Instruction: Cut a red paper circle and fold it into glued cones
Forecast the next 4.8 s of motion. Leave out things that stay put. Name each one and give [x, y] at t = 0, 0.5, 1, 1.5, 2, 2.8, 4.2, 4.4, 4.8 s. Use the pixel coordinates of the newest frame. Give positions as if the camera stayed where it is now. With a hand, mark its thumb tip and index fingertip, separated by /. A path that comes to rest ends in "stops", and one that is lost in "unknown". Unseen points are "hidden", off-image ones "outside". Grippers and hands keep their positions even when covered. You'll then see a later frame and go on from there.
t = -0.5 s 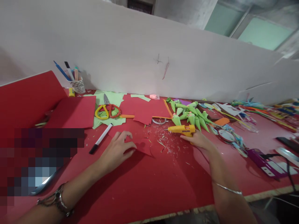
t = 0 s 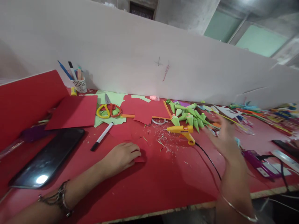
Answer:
red paper sector: [140, 157] [145, 166] [147, 157] [147, 155] [147, 154] [145, 154] [147, 152] [152, 153] [153, 156]
left hand: [135, 159]/[140, 157] [137, 168]/[143, 166] [140, 164]/[139, 166] [139, 160]/[134, 164] [139, 157]/[133, 162] [139, 156]/[132, 161] [145, 191]/[153, 161] unknown
right hand: [202, 129]/[211, 116] [154, 173]/[148, 168] [157, 166]/[153, 161] [155, 162]/[153, 165] [154, 160]/[155, 165] [154, 159]/[154, 163] [155, 159]/[155, 162] [162, 159]/[158, 158] [159, 163]/[155, 160]

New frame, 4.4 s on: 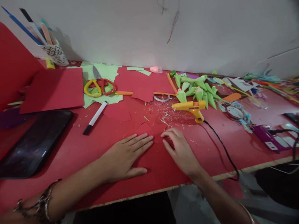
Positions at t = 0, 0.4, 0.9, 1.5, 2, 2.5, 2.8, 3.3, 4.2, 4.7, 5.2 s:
red paper sector: [153, 133] [155, 137] [151, 140] [151, 139] [150, 138] [151, 138] [150, 138] [147, 138] [144, 135] stops
right hand: [165, 139]/[160, 138] [162, 144]/[158, 140] [159, 146]/[156, 145] [158, 144]/[158, 147] [157, 143]/[158, 147] [157, 143]/[156, 144] [162, 144]/[156, 142] [151, 142]/[153, 142] [152, 141]/[154, 147] [153, 142]/[155, 146] [141, 142]/[152, 139]

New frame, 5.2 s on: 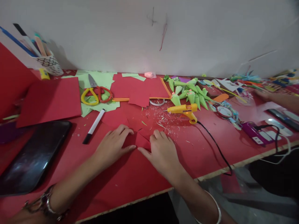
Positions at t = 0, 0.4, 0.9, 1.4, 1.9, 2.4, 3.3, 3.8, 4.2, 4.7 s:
red paper sector: [143, 140] [141, 139] [143, 139] [147, 138] [141, 141] [141, 153] [142, 157] [139, 157] [138, 157] [137, 154]
left hand: [135, 144]/[133, 135] [134, 145]/[133, 135] [134, 145]/[133, 135] [134, 145]/[133, 136] [133, 146]/[137, 139] [136, 148]/[140, 141] [136, 159]/[143, 155] [133, 161]/[136, 163] [126, 171]/[134, 165] [135, 166]/[130, 167]
right hand: [141, 147]/[151, 143] [140, 145]/[147, 140] [152, 145]/[155, 144] [165, 143]/[161, 143] [150, 152]/[140, 145] [147, 176]/[141, 149] [150, 159]/[144, 157] [143, 161]/[141, 160] [141, 159]/[145, 158] [139, 158]/[142, 156]

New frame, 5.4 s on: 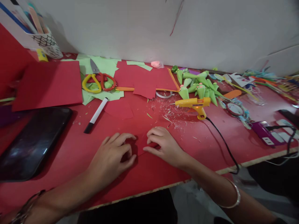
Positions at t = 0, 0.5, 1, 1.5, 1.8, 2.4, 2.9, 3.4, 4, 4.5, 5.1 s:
left hand: [133, 154]/[127, 159] [125, 161]/[138, 150] [135, 165]/[133, 163] [137, 160]/[135, 161] [135, 160]/[133, 163] [135, 160]/[133, 161] [126, 168]/[137, 166] [125, 168]/[135, 165] [129, 168]/[136, 165] [121, 171]/[133, 166] [127, 180]/[142, 158]
right hand: [143, 149]/[148, 147] [144, 151]/[146, 147] [140, 158]/[139, 158] [139, 159]/[141, 156] [141, 152]/[145, 151] [141, 150]/[146, 148] stops

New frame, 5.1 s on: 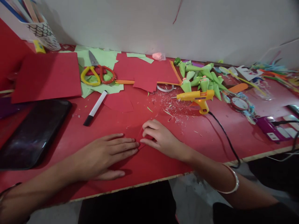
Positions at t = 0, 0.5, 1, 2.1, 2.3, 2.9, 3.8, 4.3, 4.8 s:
red paper sector: [136, 138] [142, 139] [144, 137] [137, 138] [137, 134] [145, 140] [143, 129] stops
yellow hot glue gun: [199, 97] [199, 97] [199, 97] [199, 97] [199, 97] [199, 97] [196, 94] [171, 117] [165, 120]
left hand: [126, 171]/[141, 151] [123, 172]/[141, 155] [121, 171]/[139, 157] [120, 174]/[139, 147] [122, 173]/[138, 146] [136, 175]/[150, 152] [130, 159]/[143, 137] [131, 153]/[141, 136] [131, 153]/[142, 136]
right hand: [140, 141]/[144, 141] [140, 145]/[142, 138] [147, 139]/[144, 130] [147, 142]/[141, 141] [147, 141]/[145, 145] [175, 144]/[165, 141] [200, 105]/[201, 98] [172, 129]/[180, 112] [174, 125]/[173, 117]

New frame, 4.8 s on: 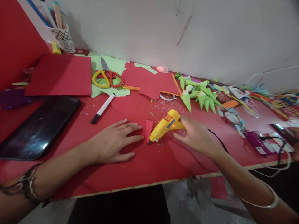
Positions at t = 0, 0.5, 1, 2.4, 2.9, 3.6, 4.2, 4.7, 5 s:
yellow hot glue gun: [166, 125] [168, 123] [170, 118] [188, 105] [172, 123] [170, 123] [171, 122] [184, 118] [196, 113]
right hand: [175, 131]/[174, 123] [180, 128]/[178, 123] [182, 123]/[180, 119] [184, 115]/[192, 111] [176, 132]/[180, 124] [183, 127]/[179, 125] [185, 127]/[181, 124] [184, 127]/[189, 120] [197, 123]/[200, 125]

